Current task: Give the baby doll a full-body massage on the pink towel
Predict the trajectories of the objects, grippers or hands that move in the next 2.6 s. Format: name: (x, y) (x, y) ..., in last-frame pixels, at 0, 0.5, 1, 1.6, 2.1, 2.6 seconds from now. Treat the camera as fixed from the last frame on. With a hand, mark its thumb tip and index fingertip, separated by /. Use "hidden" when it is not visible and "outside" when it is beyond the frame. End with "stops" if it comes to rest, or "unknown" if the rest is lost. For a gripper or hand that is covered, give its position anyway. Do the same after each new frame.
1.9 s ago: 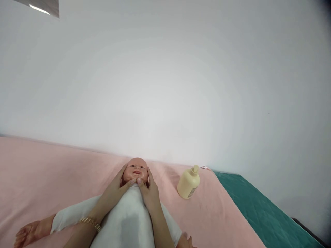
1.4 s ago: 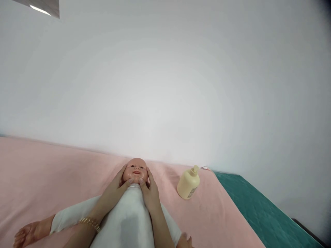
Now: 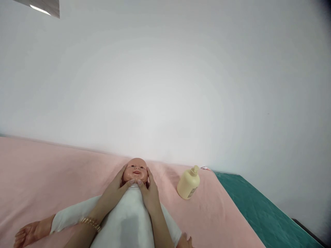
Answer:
left hand: (132, 176)/(128, 164) (131, 174)/(127, 165) (127, 172)/(126, 165) (134, 177)/(128, 165) (130, 174)/(127, 164) (126, 172)/(125, 165)
right hand: (139, 179)/(147, 168) (143, 176)/(147, 167) (146, 174)/(147, 167) (138, 180)/(147, 168) (144, 176)/(148, 168) (147, 174)/(147, 168)

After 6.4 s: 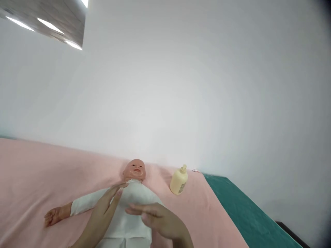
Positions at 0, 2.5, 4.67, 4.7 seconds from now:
right hand: (138, 218)/(126, 207) (129, 207)/(130, 188) (129, 209)/(130, 190) (131, 208)/(132, 190)

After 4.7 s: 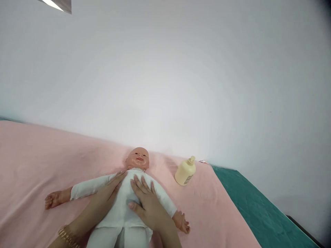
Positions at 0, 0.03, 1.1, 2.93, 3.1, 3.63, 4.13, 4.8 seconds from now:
left hand: (117, 185)/(126, 174) (118, 185)/(126, 174) (134, 206)/(142, 196) unknown
right hand: (129, 202)/(131, 181) (130, 201)/(133, 180) (145, 193)/(147, 179) (128, 199)/(131, 178) (132, 194)/(139, 175) unknown

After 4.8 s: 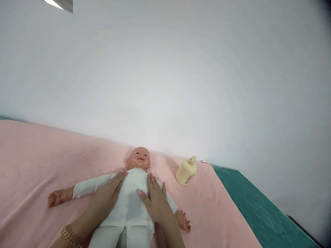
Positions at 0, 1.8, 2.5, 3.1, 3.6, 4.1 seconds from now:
right hand: (138, 190)/(149, 175) (188, 208)/(186, 192) (138, 222)/(139, 197) (155, 205)/(153, 185) (185, 188)/(182, 188) (188, 187)/(188, 182)

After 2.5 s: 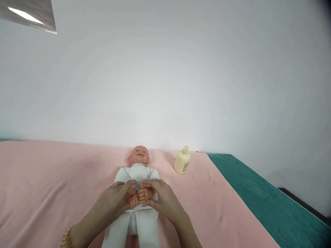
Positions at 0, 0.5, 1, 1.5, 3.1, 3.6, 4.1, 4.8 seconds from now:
left hand: (131, 198)/(137, 187) (125, 191)/(132, 180) unknown
right hand: (143, 204)/(141, 185) (156, 189)/(152, 173) (181, 174)/(180, 175) (184, 173)/(184, 169) (180, 170)/(180, 171) (180, 169)/(180, 174) (166, 173)/(168, 164) (142, 197)/(139, 187)

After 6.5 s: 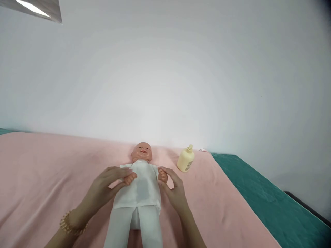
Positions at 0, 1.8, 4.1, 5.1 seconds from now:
left hand: (127, 180)/(130, 174) (82, 168)/(79, 171) unknown
right hand: (160, 180)/(160, 168) (184, 167)/(184, 169) (184, 168)/(183, 170) (147, 195)/(141, 186)

